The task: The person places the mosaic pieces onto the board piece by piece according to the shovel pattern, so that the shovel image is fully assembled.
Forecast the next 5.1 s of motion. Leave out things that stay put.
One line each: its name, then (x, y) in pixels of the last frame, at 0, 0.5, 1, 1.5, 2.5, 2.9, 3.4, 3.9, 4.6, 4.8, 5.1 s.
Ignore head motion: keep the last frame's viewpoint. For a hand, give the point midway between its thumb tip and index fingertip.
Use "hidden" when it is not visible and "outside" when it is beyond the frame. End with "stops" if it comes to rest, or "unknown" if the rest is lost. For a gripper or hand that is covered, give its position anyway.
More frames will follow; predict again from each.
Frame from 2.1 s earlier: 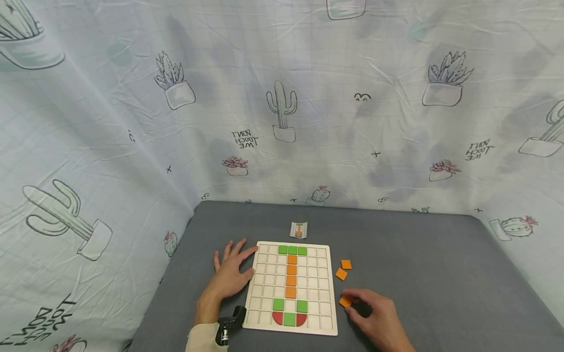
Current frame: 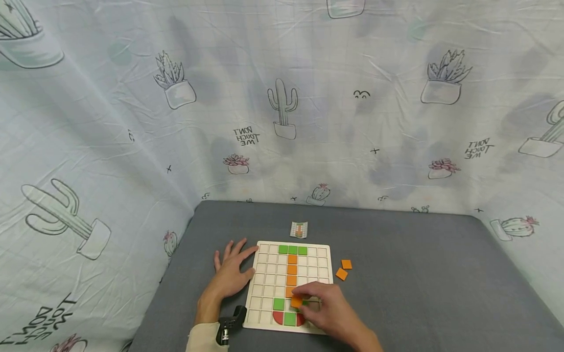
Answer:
right hand: (293, 305) (285, 308) (283, 308) (284, 308) (305, 301) (341, 286) (365, 272) (357, 266) (347, 263) stops

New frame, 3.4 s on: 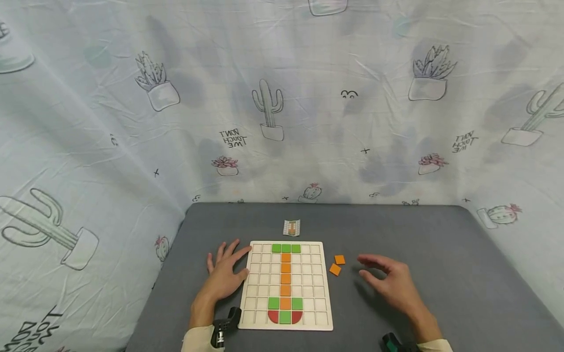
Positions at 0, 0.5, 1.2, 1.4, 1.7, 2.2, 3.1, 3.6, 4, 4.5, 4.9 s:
orange square tile: (339, 259) (339, 259) (339, 260) (339, 260) (339, 260) (339, 260) (349, 267) (343, 275) (331, 278) (313, 284) (306, 287)
right hand: (358, 268) (350, 262) (341, 259) (339, 259) (339, 260) (340, 260) (349, 269) (344, 276) (331, 280) (314, 285) (306, 289)

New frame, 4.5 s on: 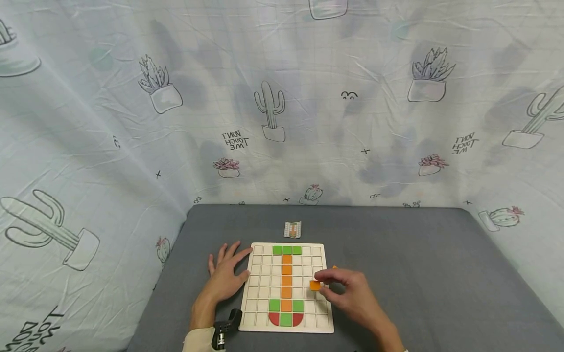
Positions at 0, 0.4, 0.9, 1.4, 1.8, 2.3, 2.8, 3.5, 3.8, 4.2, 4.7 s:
orange square tile: (315, 286) (307, 288) (301, 290) stops
right hand: (316, 287) (307, 290) (301, 291) (297, 292) (294, 294) (304, 290) (327, 281) (339, 270) (337, 270) stops

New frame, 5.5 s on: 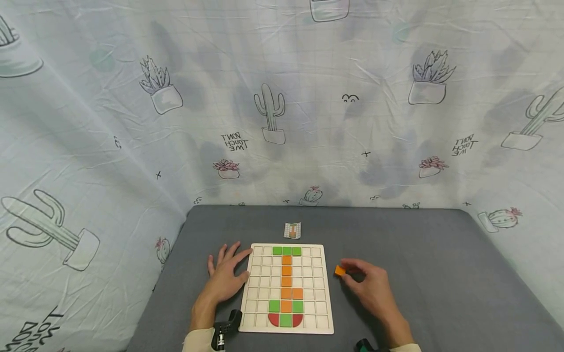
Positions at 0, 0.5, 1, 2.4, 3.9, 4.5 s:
orange square tile: (339, 271) (331, 273) (316, 276) (280, 287) (274, 292) (275, 293)
right hand: (339, 272) (332, 273) (316, 277) (278, 288) (269, 293) (297, 282)

